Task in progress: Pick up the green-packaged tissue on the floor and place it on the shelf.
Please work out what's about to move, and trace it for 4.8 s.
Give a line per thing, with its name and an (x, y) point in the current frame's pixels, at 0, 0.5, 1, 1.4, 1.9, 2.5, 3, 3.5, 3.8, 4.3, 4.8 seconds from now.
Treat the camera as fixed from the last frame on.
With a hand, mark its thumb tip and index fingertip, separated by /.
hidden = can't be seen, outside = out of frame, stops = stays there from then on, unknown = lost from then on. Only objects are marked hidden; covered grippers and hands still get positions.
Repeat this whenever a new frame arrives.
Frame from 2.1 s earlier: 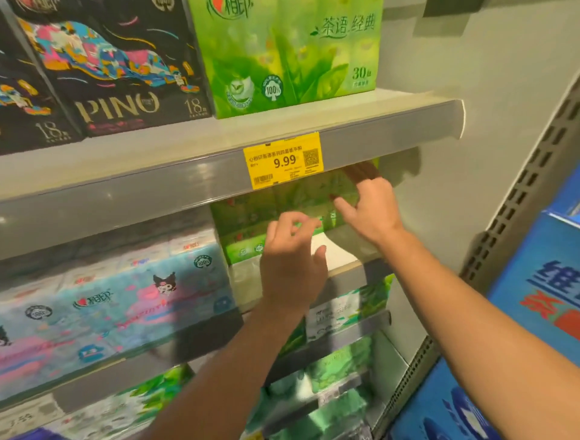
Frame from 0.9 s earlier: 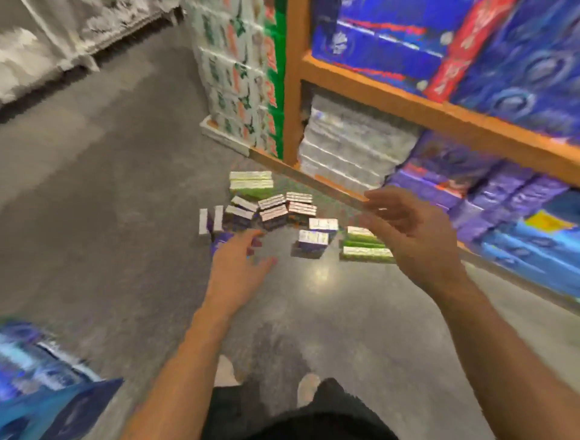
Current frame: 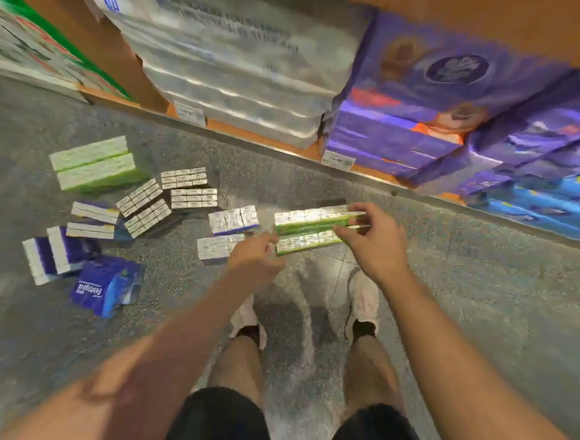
long green tissue pack: (319, 218) (322, 220) (210, 193) hidden hidden hidden hidden hidden hidden hidden hidden
left hand: (288, 259)/(280, 240) (296, 262)/(292, 252) (206, 202)/(186, 165) unknown
right hand: (334, 227)/(345, 209) (315, 223)/(311, 214) (233, 225)/(230, 195) unknown

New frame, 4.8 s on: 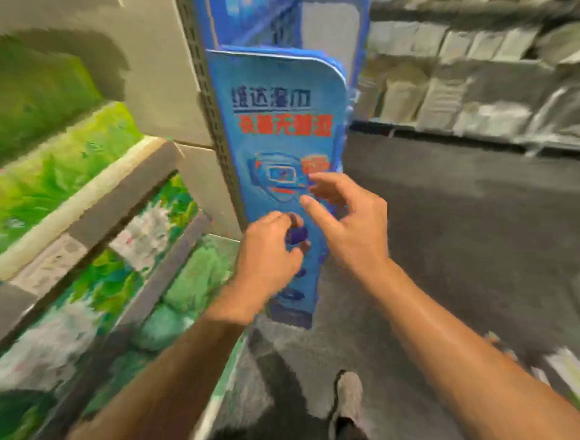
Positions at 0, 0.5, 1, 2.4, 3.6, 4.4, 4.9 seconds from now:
long green tissue pack: outside outside outside outside hidden (103, 130) (33, 123)
left hand: (305, 247)/(299, 230) outside outside outside unknown
right hand: (302, 199)/(309, 181) outside unknown

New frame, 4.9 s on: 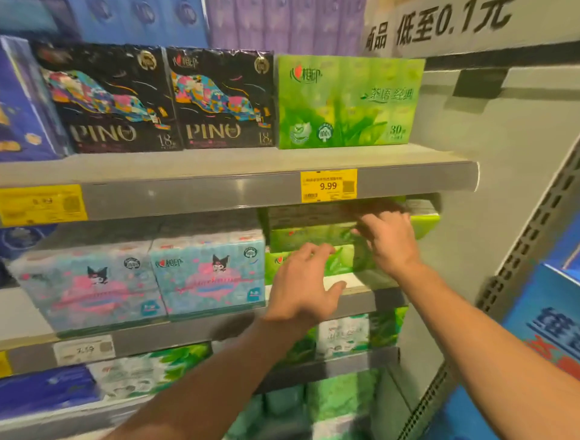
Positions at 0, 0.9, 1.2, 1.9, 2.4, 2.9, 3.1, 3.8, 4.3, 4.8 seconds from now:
long green tissue pack: (352, 227) (349, 245) stops
left hand: (345, 280)/(334, 248) (377, 336)/(374, 319) outside unknown
right hand: (356, 234)/(363, 228) (386, 291)/(391, 268) outside unknown

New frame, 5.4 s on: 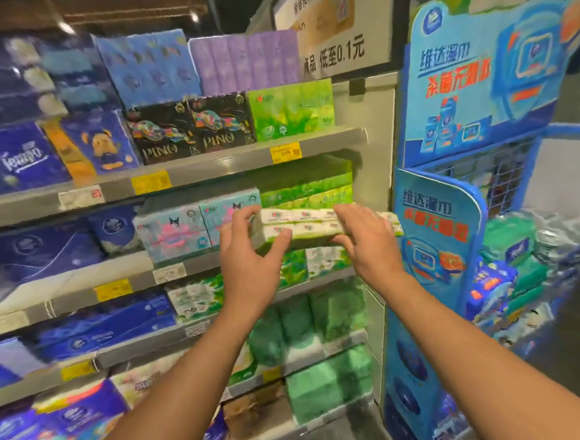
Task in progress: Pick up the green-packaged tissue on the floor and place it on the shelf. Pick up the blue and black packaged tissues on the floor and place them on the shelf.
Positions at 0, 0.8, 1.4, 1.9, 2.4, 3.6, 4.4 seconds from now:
long green tissue pack: (328, 225) (310, 206) stops
left hand: (288, 229)/(264, 210) (300, 219)/(297, 207) (305, 247)/(293, 233) (204, 299)/(191, 281) outside unknown
right hand: (332, 239)/(335, 209) (309, 209)/(311, 200) (312, 235)/(311, 215) (214, 298)/(217, 268) outside unknown

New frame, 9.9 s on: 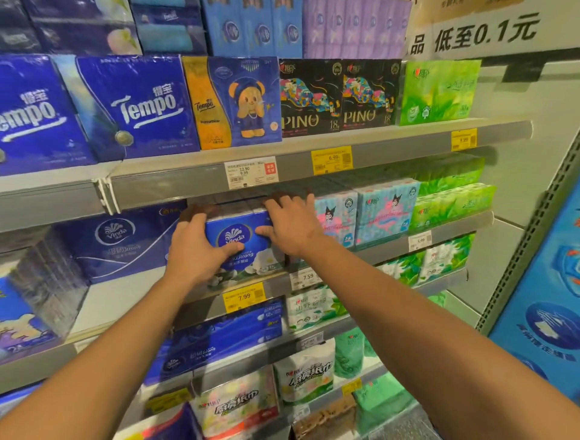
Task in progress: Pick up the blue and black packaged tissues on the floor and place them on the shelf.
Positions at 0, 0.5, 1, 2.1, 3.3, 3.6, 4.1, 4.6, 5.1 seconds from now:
left hand: (247, 244)/(214, 226) (250, 276)/(226, 243) (326, 374)/(307, 309) unknown
right hand: (256, 224)/(267, 202) (283, 285)/(296, 242) outside/(400, 377) unknown

